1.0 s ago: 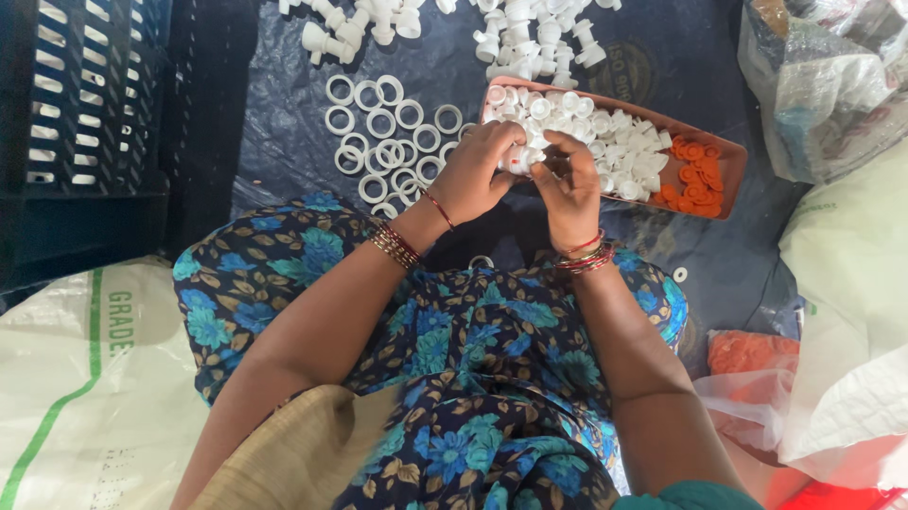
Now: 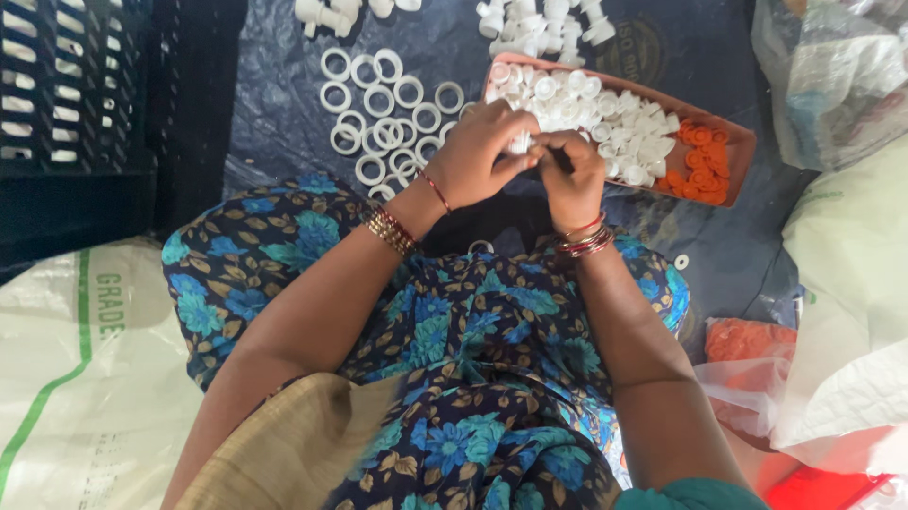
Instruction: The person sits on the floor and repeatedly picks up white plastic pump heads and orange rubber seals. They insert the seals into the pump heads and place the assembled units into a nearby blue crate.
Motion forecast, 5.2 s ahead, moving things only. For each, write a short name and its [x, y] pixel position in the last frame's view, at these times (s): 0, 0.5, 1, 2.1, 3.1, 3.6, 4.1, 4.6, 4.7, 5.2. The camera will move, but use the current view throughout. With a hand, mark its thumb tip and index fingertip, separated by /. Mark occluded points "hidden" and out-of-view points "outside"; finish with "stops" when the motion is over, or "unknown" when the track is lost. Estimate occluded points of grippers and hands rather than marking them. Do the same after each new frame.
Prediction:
white plastic pump head: [519, 142] [507, 100] [530, 125] [537, 139] [535, 141] [531, 142] [534, 145] stops
white plastic ring: hidden hidden [580, 126] [587, 140] [572, 141] [582, 152] [555, 145] stops
left hand: [535, 160]/[536, 129] [520, 104]/[518, 86] [539, 139]/[542, 102] [541, 156]/[531, 125] [544, 162]/[539, 122] [538, 158]/[539, 131] [546, 165]/[537, 127] stops
right hand: [539, 148]/[537, 137] [455, 201]/[451, 194] [570, 149]/[584, 113] [572, 137]/[579, 122] [558, 149]/[560, 134] [572, 175]/[581, 144] [555, 168]/[549, 125] [545, 170]/[553, 125] [546, 168]/[554, 126] [560, 166]/[572, 102]

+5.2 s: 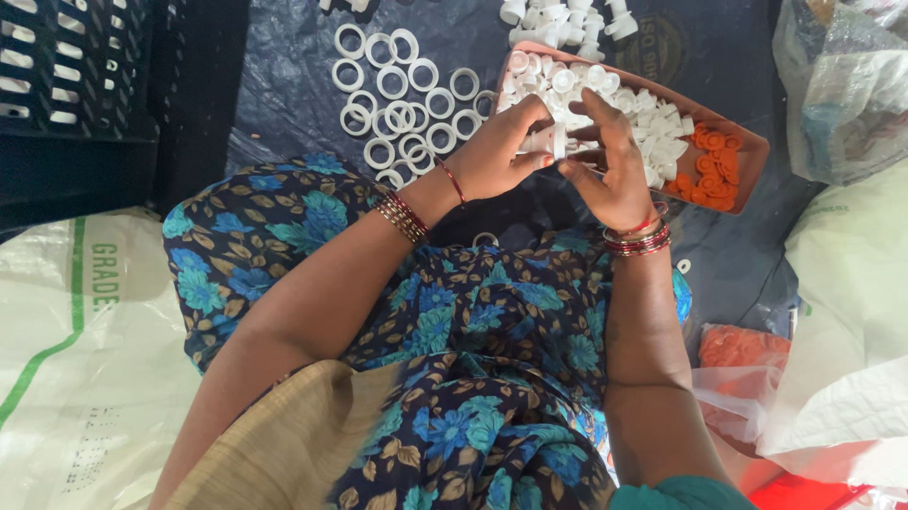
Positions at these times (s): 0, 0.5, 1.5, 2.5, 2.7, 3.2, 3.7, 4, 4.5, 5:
white plastic pump head: [542, 142] [540, 143] [542, 153] [556, 120] outside hidden hidden hidden hidden hidden
white plastic ring: [559, 142] [555, 143] [555, 150] [568, 118] outside hidden hidden hidden hidden hidden
white plastic pump head: hidden hidden hidden hidden hidden outside [507, 120] [514, 113] [534, 138] [530, 141]
orange rubber seal: hidden hidden hidden hidden hidden hidden hidden hidden [597, 133] [543, 147]
left hand: [551, 159]/[547, 121] [547, 161]/[542, 123] [542, 167]/[538, 139] [505, 131]/[519, 89] [510, 150]/[500, 109] [515, 125]/[499, 72] [533, 137]/[512, 101] [527, 123]/[523, 102] [545, 162]/[540, 120] [531, 158]/[540, 120]
right hand: [568, 160]/[586, 96] [563, 160]/[586, 95] [552, 170]/[559, 137] [555, 105]/[556, 104] [576, 13]/outside [554, 13]/outside [702, 146]/[702, 132] [688, 182]/[694, 176] [612, 147]/[618, 132] [553, 151]/[555, 141]

